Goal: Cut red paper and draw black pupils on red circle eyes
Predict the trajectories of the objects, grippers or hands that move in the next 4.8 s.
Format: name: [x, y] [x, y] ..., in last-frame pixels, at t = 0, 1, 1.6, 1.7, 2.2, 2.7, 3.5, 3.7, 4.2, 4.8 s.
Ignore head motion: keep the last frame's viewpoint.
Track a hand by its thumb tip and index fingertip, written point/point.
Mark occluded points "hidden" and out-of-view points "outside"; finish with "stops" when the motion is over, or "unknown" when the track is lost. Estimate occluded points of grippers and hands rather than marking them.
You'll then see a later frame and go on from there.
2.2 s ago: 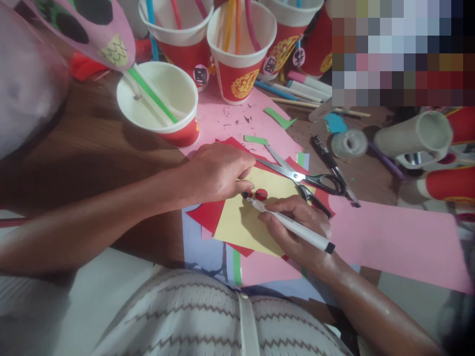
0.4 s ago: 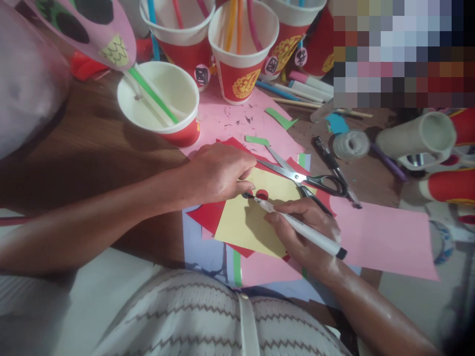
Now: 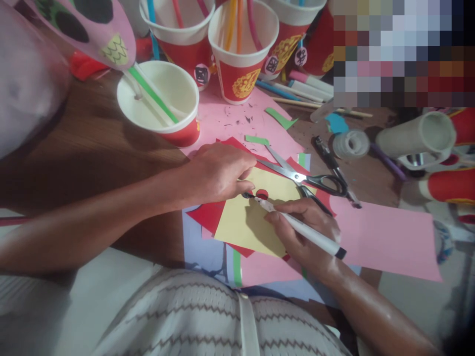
white marker with black tip: [299, 226] [291, 227] [301, 226] [301, 226] [298, 227] [301, 226] [328, 218] [319, 224] [319, 228] [319, 234]
left hand: [253, 184]/[239, 181] [250, 183]/[239, 179] [251, 183]/[239, 180] [251, 183]/[238, 181] [250, 185]/[238, 179] [250, 184]/[239, 181] [249, 183]/[237, 181] [250, 181]/[238, 181] [252, 176]/[241, 182] [267, 187]/[254, 179]
right hand: [273, 212]/[275, 213] [267, 215]/[270, 215] [276, 211]/[278, 211] [275, 211]/[278, 211] [273, 213]/[276, 213] [273, 213]/[275, 212] [299, 212]/[308, 201] [292, 218]/[300, 207] [292, 221]/[299, 211] [291, 222]/[296, 216]

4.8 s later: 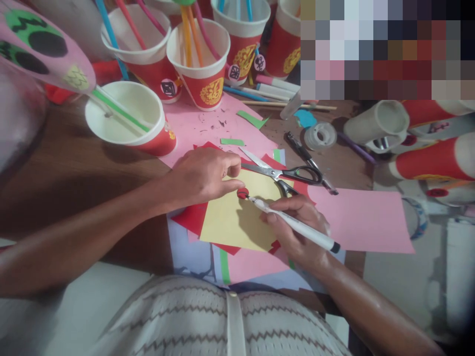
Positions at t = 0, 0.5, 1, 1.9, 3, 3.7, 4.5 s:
white marker with black tip: [292, 223] [287, 222] [279, 217] [277, 218] [279, 218] stops
right hand: [267, 215]/[271, 209] [262, 213]/[267, 210] [257, 209]/[260, 207] [256, 212]/[259, 208] [258, 213]/[260, 208] [259, 212]/[263, 212] [260, 210]/[265, 209]

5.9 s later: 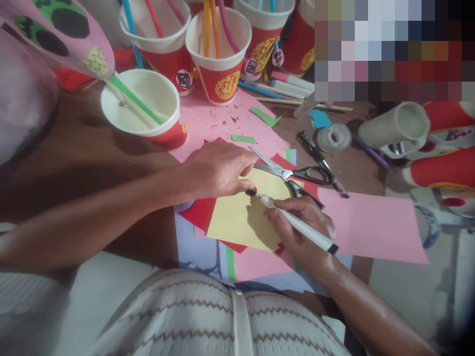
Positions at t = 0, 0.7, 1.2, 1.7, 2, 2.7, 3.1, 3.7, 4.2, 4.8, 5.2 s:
white marker with black tip: [295, 222] [298, 224] [297, 222] [297, 224] [297, 223] [290, 222] [293, 223] [297, 223] [299, 223] [292, 224] [305, 219]

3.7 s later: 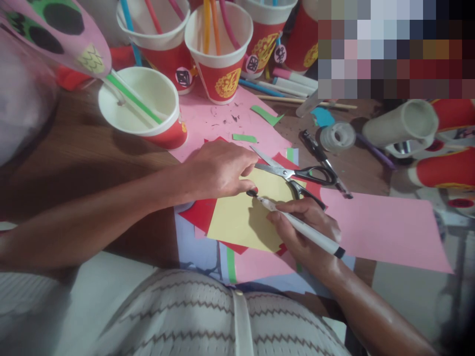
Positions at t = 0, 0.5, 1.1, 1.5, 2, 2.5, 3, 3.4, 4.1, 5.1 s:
white marker with black tip: [299, 224] [301, 224] [294, 226] [307, 220] [297, 223] [290, 220] [292, 220] [290, 219] [304, 224] [300, 225]
right hand: [275, 213]/[280, 213] [276, 212]/[281, 212] [269, 216]/[274, 212] [281, 212]/[286, 206] [273, 213]/[278, 211] [266, 212]/[270, 207] [267, 212]/[271, 207] [266, 211]/[270, 205] [278, 212]/[283, 211] [275, 211]/[279, 213]

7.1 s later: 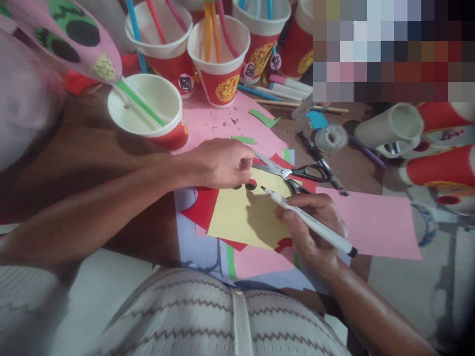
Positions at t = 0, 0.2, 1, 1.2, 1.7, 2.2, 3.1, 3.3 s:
white marker with black tip: [307, 220] [310, 220] [308, 215] [313, 219] [330, 214] [317, 176] [299, 182] [297, 183]
left hand: [247, 177]/[241, 179] [242, 174]/[243, 177] [240, 202]/[245, 203] [245, 230]/[253, 233] [235, 224]/[249, 222] [237, 215]/[245, 219] [234, 214]/[248, 210] [233, 215]/[246, 210]
right hand: [284, 211]/[290, 205] [285, 212]/[291, 206] [288, 212]/[294, 200] [287, 212]/[293, 206] [298, 207]/[303, 199] [288, 176]/[290, 174] [270, 183]/[274, 181] [267, 183]/[271, 181]

